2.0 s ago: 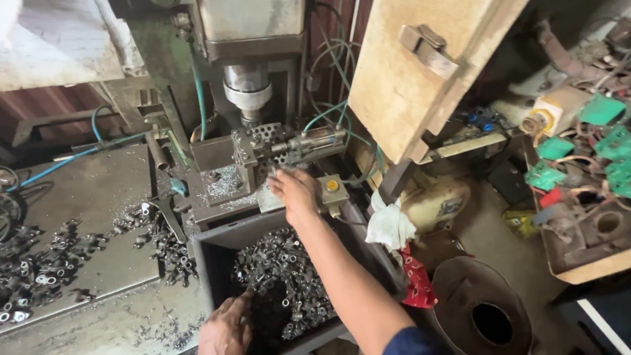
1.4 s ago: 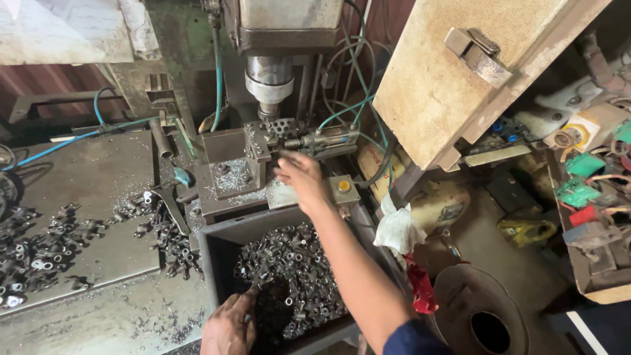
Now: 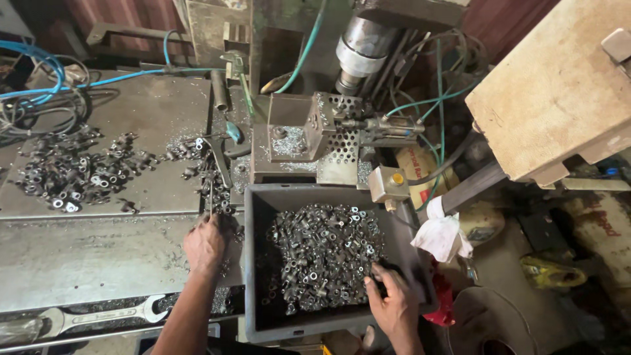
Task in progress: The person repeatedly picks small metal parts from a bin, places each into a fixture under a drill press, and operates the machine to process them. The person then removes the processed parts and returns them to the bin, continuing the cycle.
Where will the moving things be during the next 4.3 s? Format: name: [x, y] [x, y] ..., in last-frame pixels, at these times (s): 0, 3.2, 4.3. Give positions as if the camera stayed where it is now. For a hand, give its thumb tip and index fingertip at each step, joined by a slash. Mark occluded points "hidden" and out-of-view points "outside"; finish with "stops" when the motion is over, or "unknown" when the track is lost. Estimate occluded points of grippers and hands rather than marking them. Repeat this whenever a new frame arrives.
thin metal pick tool: [211, 200] hidden [300, 138]
left hand: [220, 223]/[217, 223] [274, 280]/[282, 255] [291, 151]/[297, 147]

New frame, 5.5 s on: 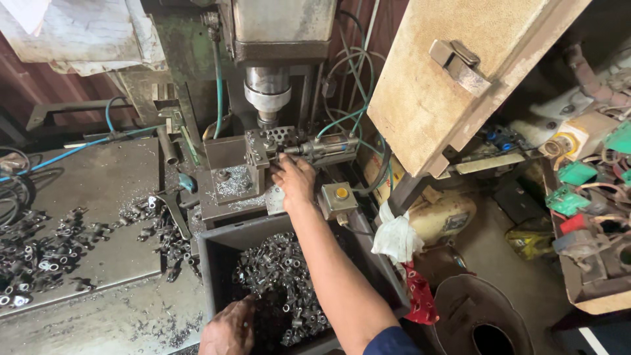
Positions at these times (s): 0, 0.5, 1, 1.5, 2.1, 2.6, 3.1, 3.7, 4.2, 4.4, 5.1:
thin metal pick tool: [252, 297] [255, 293] [178, 320] [162, 261] [190, 285] [224, 315] [260, 280] [265, 291] [269, 297] [264, 289] [261, 286]
small dark metal part: hidden hidden hidden hidden [181, 347] [244, 321] [322, 287] [390, 257] [386, 254] [385, 254] [378, 268]
left hand: [249, 319]/[251, 293] [250, 317]/[253, 295] [184, 313]/[182, 302] [168, 274]/[170, 275] [190, 352]/[182, 337] outside/[233, 340] [258, 332]/[260, 301] [261, 341]/[259, 307] [261, 342]/[263, 308] [254, 308]/[258, 290] [261, 167]/[257, 172]
right hand: [281, 156]/[282, 156] [333, 200]/[340, 187] [343, 260]/[354, 234] [345, 290]/[348, 277] [323, 289]/[320, 273] [272, 305]/[260, 290] [345, 253]/[342, 239] [392, 267]/[400, 257] [396, 258]/[399, 254] [393, 260]/[395, 255] [376, 277]/[378, 267]

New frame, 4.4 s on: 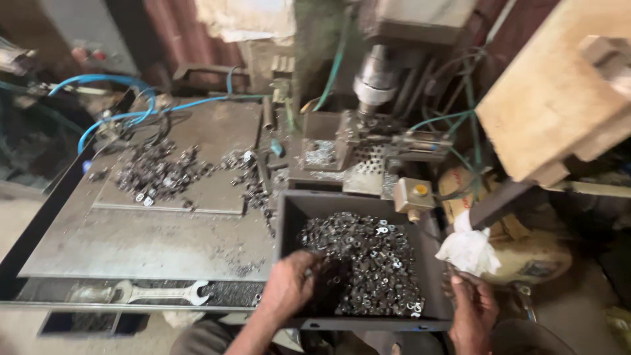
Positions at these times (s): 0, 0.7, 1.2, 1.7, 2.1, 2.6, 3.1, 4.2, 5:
thin metal pick tool: [325, 258] [322, 256] [320, 254] [318, 263] [319, 265] [317, 262] [320, 259] [252, 203] [250, 271]
small dark metal part: [451, 270] [441, 281] [432, 252] [369, 149] [369, 148] [369, 138] stops
left hand: [313, 271]/[320, 257] [351, 150]/[346, 153] [310, 261]/[317, 252] [306, 285]/[317, 264] [307, 284]/[317, 263] [308, 284]/[319, 259] [310, 280]/[317, 263] [259, 211]/[265, 208] [264, 268]/[267, 266]
right hand: [457, 280]/[460, 276] [434, 291]/[438, 282] [433, 264]/[434, 255] [371, 154]/[371, 154] [373, 152]/[374, 152] [376, 158]/[376, 151] [410, 202]/[422, 194] [393, 289]/[402, 276] [374, 288]/[381, 268]

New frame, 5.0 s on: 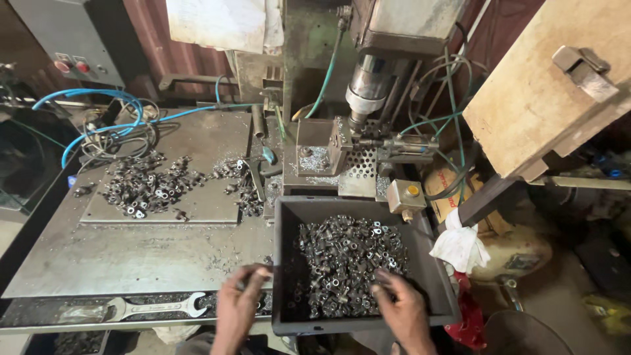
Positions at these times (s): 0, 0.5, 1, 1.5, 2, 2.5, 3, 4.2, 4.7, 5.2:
thin metal pick tool: [248, 278] [314, 290] [310, 240] [307, 237] [302, 229] [347, 152] [333, 163] [303, 257] [307, 266] [308, 264]
small dark metal part: [264, 273] [339, 285] [447, 273] [449, 274] [442, 268] [440, 272] [438, 273] [430, 259] [368, 158] [360, 156]
left hand: [262, 274]/[265, 273] [335, 289]/[334, 288] [318, 264]/[314, 261] [313, 263]/[311, 259] [303, 255]/[301, 243] [335, 164]/[338, 156] [336, 167]/[340, 165] [301, 263]/[304, 250] [300, 290]/[309, 262] [299, 289]/[310, 261]
right hand: [372, 287]/[378, 268] [350, 299]/[351, 279] [442, 280]/[447, 268] [441, 281]/[450, 269] [435, 276]/[442, 263] [431, 279]/[437, 273] [431, 278]/[434, 273] [427, 266]/[428, 261] [371, 160]/[373, 156] [365, 158]/[367, 156]

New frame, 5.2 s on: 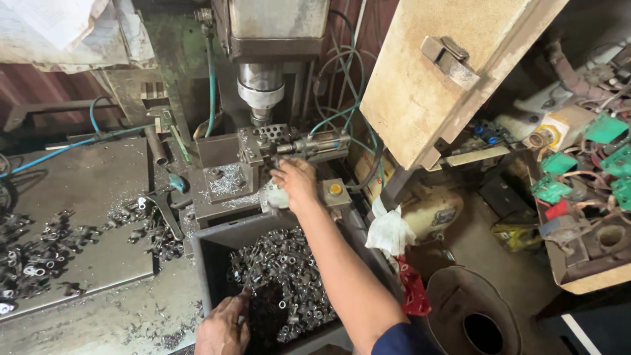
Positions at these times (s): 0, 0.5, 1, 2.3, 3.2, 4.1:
thin metal pick tool: [246, 291] [246, 291] [246, 291] hidden hidden [165, 330]
left hand: [242, 321]/[248, 286] [242, 320]/[247, 287] [245, 318]/[249, 287] [169, 263]/[172, 246] [169, 288]/[167, 269] [187, 323]/[182, 313]
right hand: [281, 161]/[283, 159] [276, 156]/[278, 155] [316, 194]/[321, 177] [322, 300]/[325, 284] [320, 302]/[322, 286] [300, 309]/[299, 281]

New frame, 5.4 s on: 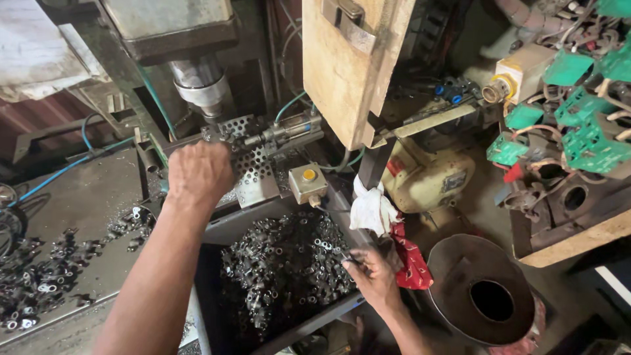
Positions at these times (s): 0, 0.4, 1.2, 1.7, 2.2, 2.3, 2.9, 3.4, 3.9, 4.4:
thin metal pick tool: [233, 146] [221, 255] [235, 281] [235, 280] [215, 282] [186, 301] [152, 254] [175, 276] [174, 313] [274, 270]
small dark metal part: [348, 257] [353, 247] [248, 151] [236, 143] stops
small dark metal part: hidden hidden hidden hidden hidden hidden hidden hidden [185, 304] [295, 291]
left hand: [217, 161]/[215, 165] [224, 257]/[224, 249] [236, 299]/[234, 278] [235, 300]/[233, 277] [212, 292]/[210, 279] [189, 298]/[186, 286] [162, 265]/[167, 253] [184, 298]/[180, 287] [180, 305]/[176, 299] [285, 308]/[278, 294]
right hand: [347, 266]/[352, 254] [348, 251]/[347, 246] [253, 145]/[254, 144] [291, 178]/[292, 162] [304, 227]/[311, 202] [303, 255]/[309, 229] [305, 295]/[306, 275] [302, 296]/[303, 277] [297, 294]/[298, 274] [307, 286]/[298, 276]

